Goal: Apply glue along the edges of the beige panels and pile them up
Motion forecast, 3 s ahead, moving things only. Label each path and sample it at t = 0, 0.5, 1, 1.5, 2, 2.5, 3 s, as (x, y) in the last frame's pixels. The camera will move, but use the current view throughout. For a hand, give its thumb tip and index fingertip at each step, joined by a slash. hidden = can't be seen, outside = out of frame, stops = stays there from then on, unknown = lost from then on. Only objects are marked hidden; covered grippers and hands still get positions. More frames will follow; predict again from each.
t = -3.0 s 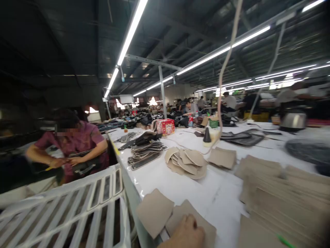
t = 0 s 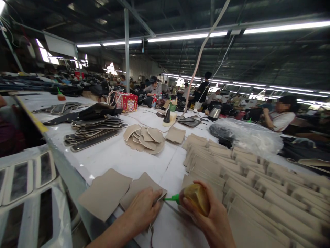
glue bottle with green nozzle: (194, 198) (195, 196) (193, 205) (192, 210) (189, 222) (193, 215) (195, 203)
left hand: (155, 202)/(162, 202) (157, 202)/(163, 201) (157, 201)/(162, 201) (156, 201)/(163, 193) (155, 202)/(163, 193) (156, 202)/(163, 195) (156, 202)/(163, 196)
right hand: (186, 196)/(194, 182) (188, 195)/(195, 183) (188, 203)/(193, 189) (187, 210)/(192, 195) (187, 214)/(190, 200) (187, 215)/(192, 199) (189, 205)/(195, 189)

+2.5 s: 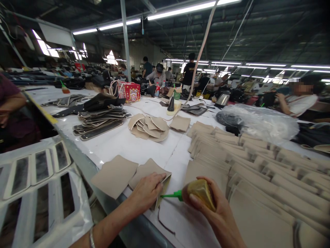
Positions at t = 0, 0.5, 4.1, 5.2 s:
glue bottle with green nozzle: (197, 194) (199, 185) hidden hidden
beige panel: (150, 178) (150, 177) (180, 125) (180, 125)
beige panel: (114, 176) (114, 176) (114, 176) (151, 179)
left hand: (161, 183)/(168, 177) (161, 183)/(169, 179) (172, 143)/(170, 144) (166, 195)/(167, 191)
right hand: (192, 194)/(197, 181) (193, 185)/(200, 172) unknown

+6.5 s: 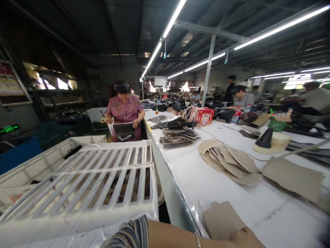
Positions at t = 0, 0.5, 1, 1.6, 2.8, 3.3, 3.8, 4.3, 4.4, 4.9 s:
beige panel: hidden (235, 231) (239, 229) (234, 224) (235, 227) (235, 227) (236, 229) stops

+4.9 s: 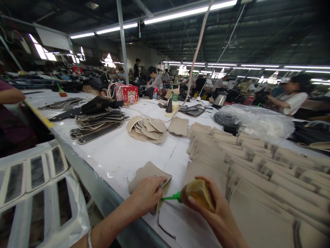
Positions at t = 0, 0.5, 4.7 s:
glue bottle with green nozzle: (196, 196) (198, 190) (244, 189)
beige panel: (150, 180) (150, 180) (179, 133)
right hand: (190, 194)/(196, 179) (191, 187)/(197, 173) (254, 182)/(248, 177)

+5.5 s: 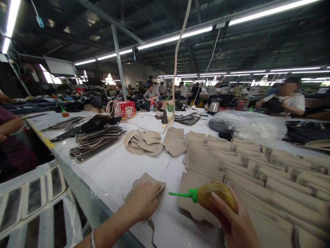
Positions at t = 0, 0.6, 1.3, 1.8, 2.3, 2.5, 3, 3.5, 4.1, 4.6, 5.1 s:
glue bottle with green nozzle: (215, 198) (185, 185) (189, 185) (189, 189) (185, 198) (189, 195) (182, 206) (186, 203) (182, 208) (188, 198) (189, 193)
right hand: (213, 192)/(214, 183) (176, 183)/(187, 173) (181, 182)/(190, 175) (181, 185)/(190, 176) (180, 193)/(185, 184) (182, 190)/(189, 181) (178, 202)/(183, 192) (178, 203)/(186, 189) (177, 205)/(182, 191) (180, 198)/(187, 184) (181, 193)/(188, 178)

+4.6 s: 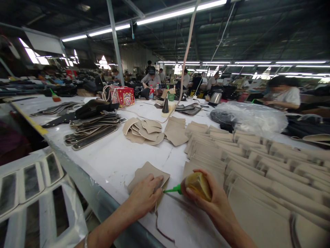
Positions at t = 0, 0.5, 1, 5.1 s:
glue bottle with green nozzle: (195, 187) (196, 183) (191, 193) hidden
beige panel: (148, 180) (148, 180) (148, 181) (176, 139)
left hand: (160, 188)/(164, 178) (159, 187)/(164, 178) (159, 187)/(164, 177) (155, 140)/(156, 134)

